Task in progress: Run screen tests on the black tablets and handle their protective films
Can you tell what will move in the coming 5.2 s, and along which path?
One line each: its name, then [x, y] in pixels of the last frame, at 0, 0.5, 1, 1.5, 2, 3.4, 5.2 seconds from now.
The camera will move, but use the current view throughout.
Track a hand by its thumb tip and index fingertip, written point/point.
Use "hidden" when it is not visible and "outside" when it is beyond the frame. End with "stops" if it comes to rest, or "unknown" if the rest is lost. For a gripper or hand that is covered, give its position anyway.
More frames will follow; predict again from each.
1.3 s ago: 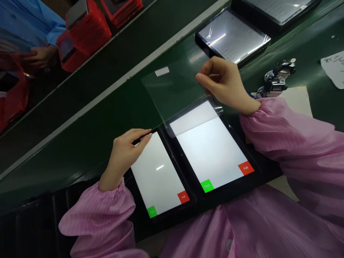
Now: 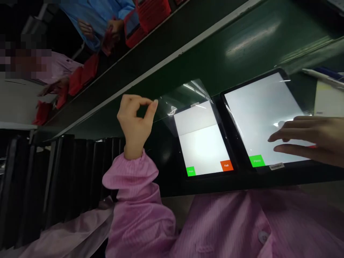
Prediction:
clear protective film: [186, 108] [163, 108] [188, 142] [192, 146] [196, 150] [203, 144] [203, 144]
left hand: [156, 101]/[154, 110] [133, 107]/[134, 115] [176, 181]/[184, 164] unknown
right hand: [281, 149]/[267, 149] [234, 141]/[229, 123] [190, 120]/[203, 128] unknown

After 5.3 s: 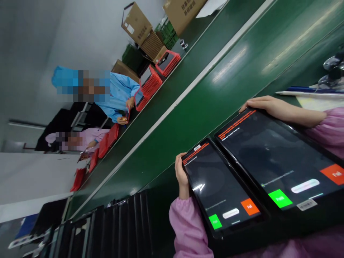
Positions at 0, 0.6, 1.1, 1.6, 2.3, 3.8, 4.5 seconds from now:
left hand: [178, 157]/[185, 156] [195, 198]/[189, 189] [204, 212]/[192, 198] [192, 160]/[191, 153] [193, 164]/[194, 158] [187, 163]/[179, 149] [186, 167]/[179, 150]
right hand: [242, 103]/[241, 113] [296, 160]/[282, 162] [305, 212]/[288, 208] [230, 144]/[223, 134] [232, 137]/[228, 135] [256, 111]/[248, 102] [263, 117]/[246, 99]

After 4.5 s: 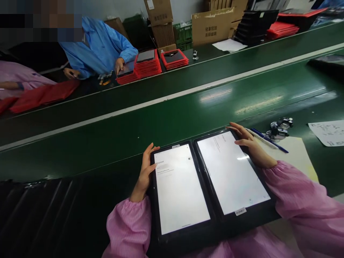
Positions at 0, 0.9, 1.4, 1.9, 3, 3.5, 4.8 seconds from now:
black tablet: [181, 188] [183, 191] [180, 194] hidden [214, 112] stops
black tablet: [232, 172] [231, 173] [237, 176] [196, 108] [245, 104] stops
clear protective film: [232, 172] [231, 173] [237, 176] [196, 108] [212, 106] stops
clear protective film: [181, 188] [182, 191] [180, 194] hidden [212, 107] stops
clear protective film: hidden hidden hidden [232, 176] [243, 213] [217, 177] [203, 136]
left hand: [154, 162]/[152, 144] [148, 201]/[151, 193] [151, 188]/[148, 183] unknown
right hand: [233, 141]/[226, 124] [256, 170]/[243, 163] [264, 174]/[252, 165] [205, 102]/[204, 103] [290, 241]/[273, 250] [265, 196]/[258, 202] [213, 123]/[220, 124]

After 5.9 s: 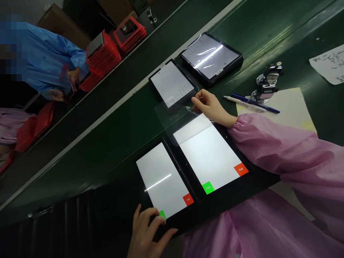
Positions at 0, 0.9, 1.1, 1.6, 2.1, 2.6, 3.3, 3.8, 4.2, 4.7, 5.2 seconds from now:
clear protective film: [184, 118] [188, 118] [202, 154] stops
clear protective film: [163, 181] [151, 162] [145, 158] [130, 170] [113, 182] [114, 181] [163, 195] [192, 231] [177, 226] [159, 179] [171, 181]
left hand: [165, 220]/[161, 223] [130, 160]/[130, 164] [119, 150]/[119, 153] [102, 167]/[101, 172] [88, 211]/[88, 219] [84, 212]/[87, 212] [154, 234]/[160, 229] outside [169, 245]/[172, 246] [154, 198]/[155, 193] [143, 223]/[149, 212]
right hand: [186, 98]/[197, 102] [197, 110]/[209, 109] unknown

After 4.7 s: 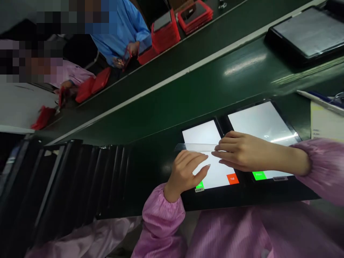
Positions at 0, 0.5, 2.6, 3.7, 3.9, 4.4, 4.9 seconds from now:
clear protective film: [203, 152] [210, 158] stops
left hand: [208, 161]/[209, 158] [190, 180]/[195, 174] [191, 123]/[192, 122] [197, 126]/[197, 123] [190, 122]/[190, 118] [189, 180]/[185, 169] [191, 181]/[184, 167]
right hand: [218, 155]/[214, 152] [255, 168]/[244, 164] [256, 90]/[246, 106] unknown

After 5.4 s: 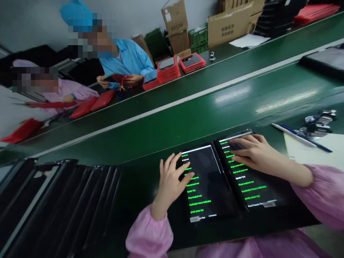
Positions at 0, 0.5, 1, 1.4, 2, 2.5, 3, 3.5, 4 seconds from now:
left hand: [190, 169]/[190, 161] [187, 162]/[188, 156] [186, 162]/[185, 157] [179, 155]/[174, 151] [191, 157]/[180, 146] stops
right hand: [231, 154]/[229, 152] [229, 146]/[225, 144] [232, 144]/[227, 143] [252, 131]/[246, 123] [256, 142]/[248, 124] [253, 143]/[248, 125] [254, 140]/[247, 124] [237, 142]/[228, 139] [254, 180]/[242, 177]

